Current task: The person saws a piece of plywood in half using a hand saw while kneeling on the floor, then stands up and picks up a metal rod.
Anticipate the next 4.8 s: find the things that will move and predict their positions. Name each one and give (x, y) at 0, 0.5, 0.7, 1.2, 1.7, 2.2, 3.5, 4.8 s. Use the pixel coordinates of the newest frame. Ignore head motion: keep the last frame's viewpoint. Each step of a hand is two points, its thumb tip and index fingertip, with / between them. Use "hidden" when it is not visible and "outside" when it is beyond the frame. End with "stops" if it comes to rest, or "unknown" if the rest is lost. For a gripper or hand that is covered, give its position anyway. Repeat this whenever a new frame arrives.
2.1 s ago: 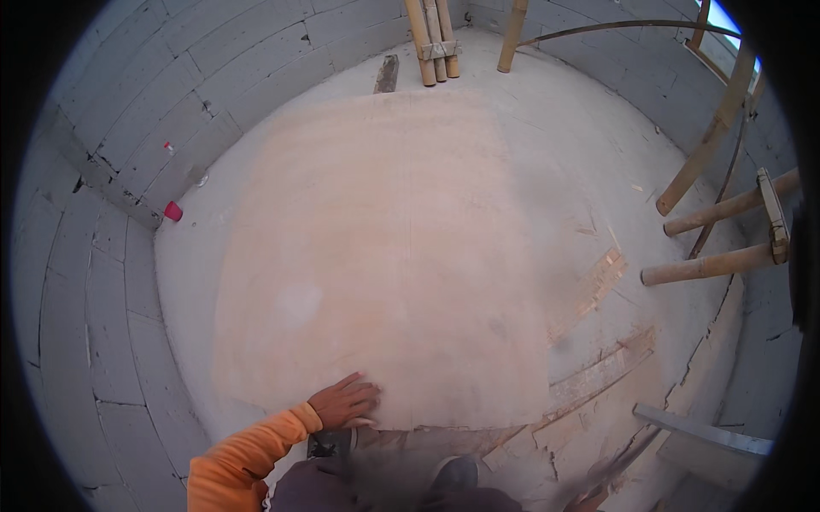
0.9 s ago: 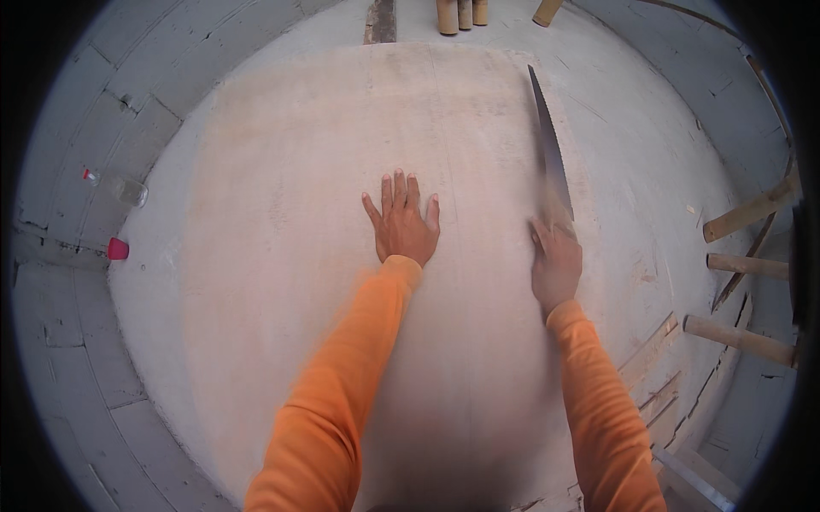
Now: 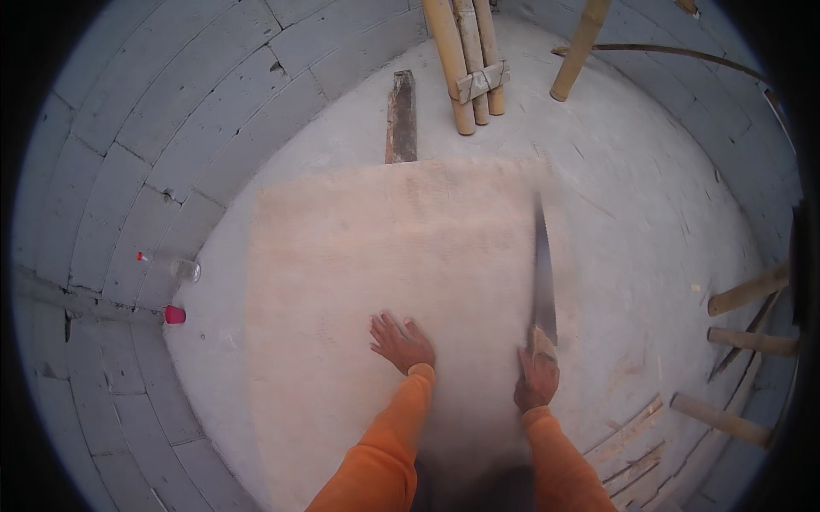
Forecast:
hand saw with wooden handle: (545, 294) (474, 227) (451, 205) (447, 208) stops
left hand: (413, 318)/(388, 308) (400, 308)/(364, 322) stops
right hand: (526, 372)/(523, 348) (473, 285)/(493, 268) (456, 239)/(464, 229) (448, 241)/(458, 228) (449, 243)/(459, 234) (448, 244)/(459, 235) (446, 249)/(452, 241) (448, 240)/(454, 235)

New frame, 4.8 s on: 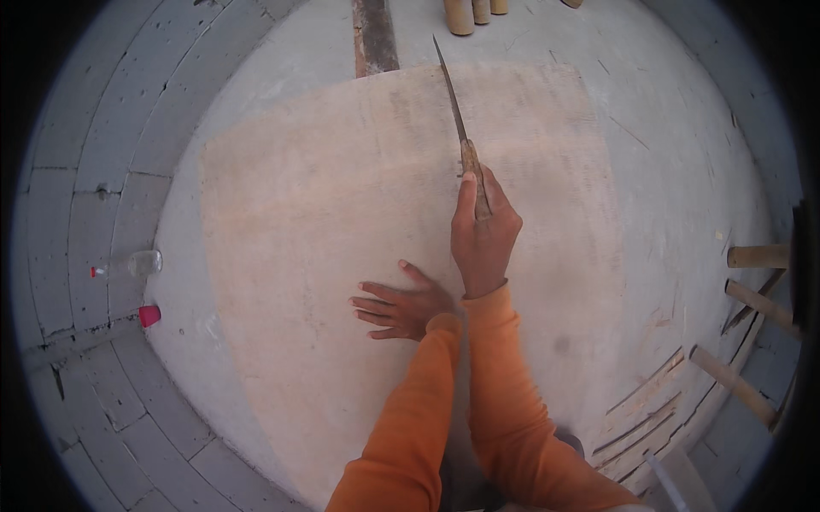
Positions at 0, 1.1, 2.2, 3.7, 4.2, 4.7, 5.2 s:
hand saw with wooden handle: (461, 132) (463, 120) (459, 135) (465, 111) (461, 150) (466, 186) (465, 187)
right hand: (471, 177)/(475, 167) (473, 160)/(480, 149) (463, 187)/(470, 174) (471, 152)/(476, 144) (475, 203)/(480, 189) (473, 241)/(482, 220) (476, 244)/(482, 225)

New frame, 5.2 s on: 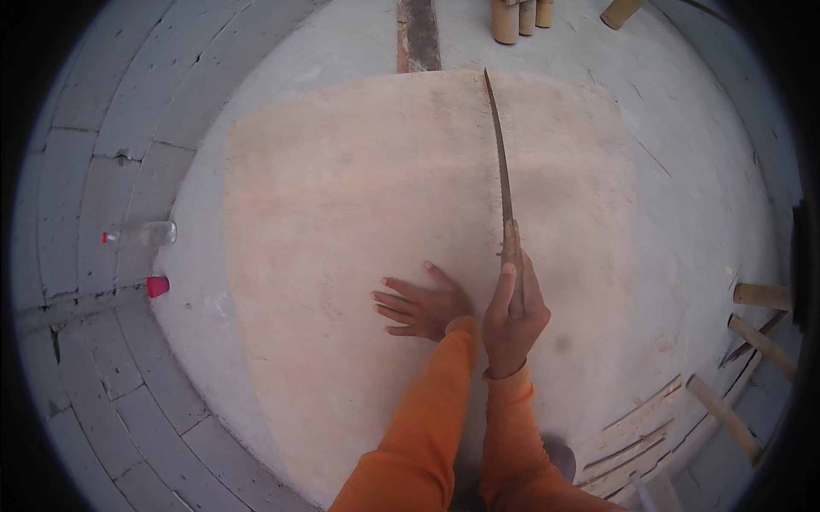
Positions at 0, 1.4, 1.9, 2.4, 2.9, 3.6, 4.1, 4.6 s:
hand saw with wooden handle: (506, 196) (502, 165) (504, 122) (509, 97) (520, 97) (509, 196) (504, 102) (513, 183)
left hand: (424, 262)/(379, 279) (424, 266)/(380, 283) (433, 264)/(388, 281) (436, 260)/(392, 277) (442, 261)/(397, 277) unknown
right hand: (510, 253)/(517, 234) (505, 223)/(508, 211) (508, 161)/(513, 153) (513, 131)/(517, 124) (521, 135)/(527, 129) (512, 246)/(518, 229) (513, 131)/(523, 123) (512, 249)/(527, 229)

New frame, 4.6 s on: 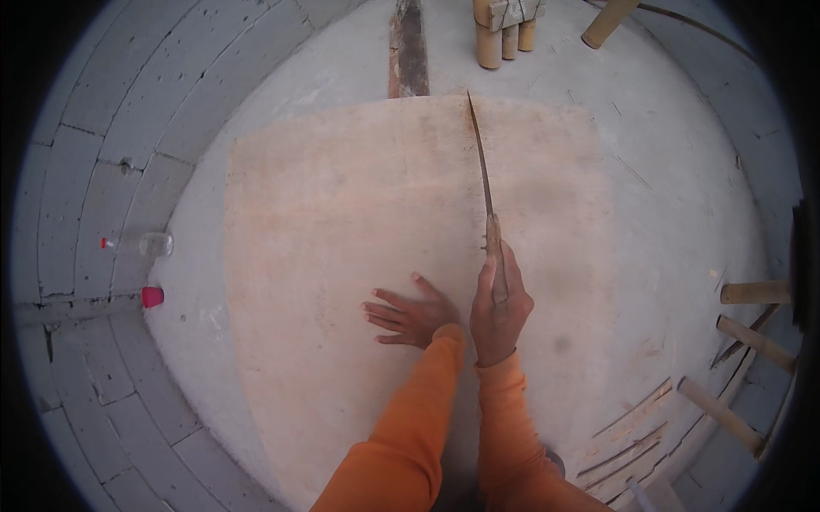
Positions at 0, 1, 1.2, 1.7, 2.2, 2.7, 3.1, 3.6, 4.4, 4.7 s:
hand saw with wooden handle: (488, 198) (492, 143) (489, 208) (488, 231) (485, 217) (487, 175) (489, 213) (486, 176) (491, 225) (489, 162)
right hand: (489, 259)/(502, 240) (496, 174)/(503, 164) (494, 270)/(503, 253) (491, 284)/(505, 265) (487, 268)/(501, 248) (488, 222)/(500, 210) (493, 275)/(504, 256) (490, 223)/(497, 211) (492, 267)/(504, 251) (491, 213)/(502, 200)

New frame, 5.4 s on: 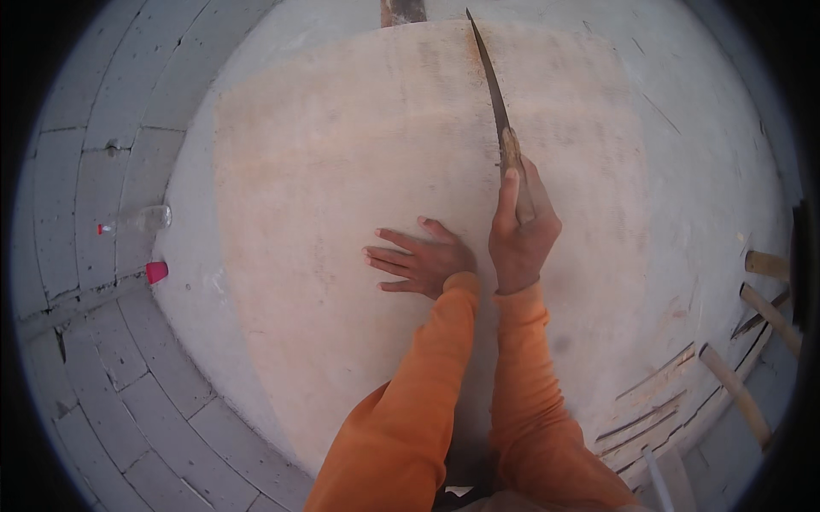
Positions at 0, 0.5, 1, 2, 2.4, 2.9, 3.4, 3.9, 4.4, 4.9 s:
hand saw with wooden handle: (501, 118) (501, 74) (502, 62) (486, 127) (496, 99) (501, 148) (498, 180) (505, 194) (497, 167) (497, 123)
right hand: (512, 167)/(524, 151) (507, 127)/(517, 117) (511, 107)/(521, 101) (504, 189)/(519, 170) (507, 156)/(519, 143) (510, 206)/(526, 188) (501, 234)/(516, 213) (506, 241)/(519, 220) (503, 225)/(517, 204) (504, 174)/(520, 155)

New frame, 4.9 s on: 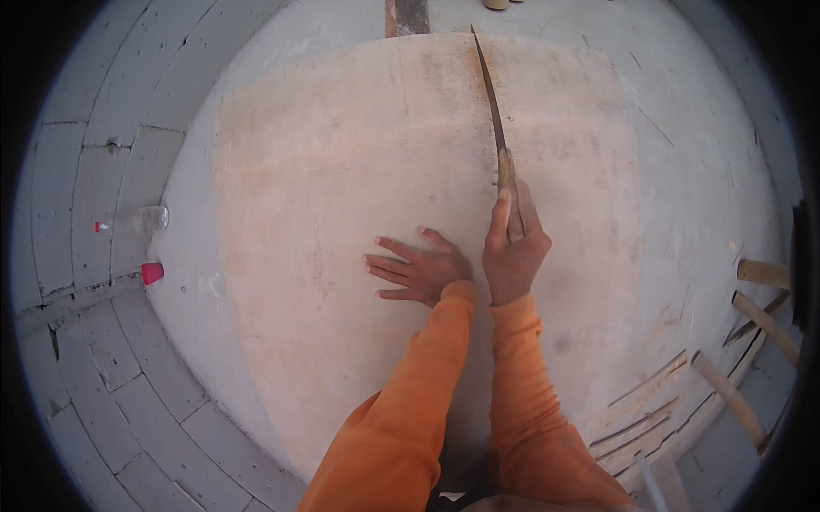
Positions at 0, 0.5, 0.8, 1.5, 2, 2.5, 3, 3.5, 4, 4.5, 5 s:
hand saw with wooden handle: (500, 137) (502, 104) (503, 204) (506, 99) (500, 129) (507, 183) (509, 234) (512, 243) (509, 213) (505, 163) (515, 134)
right hand: (505, 186)/(521, 168) (508, 159)/(522, 144) (504, 257)/(520, 236) (522, 144)/(529, 136) (522, 185)/(527, 171) (527, 242)/(534, 225) (519, 279)/(530, 258) (520, 292)/(533, 270) (520, 260)/(530, 239) (525, 210)/(533, 194) (525, 201)/(532, 186)

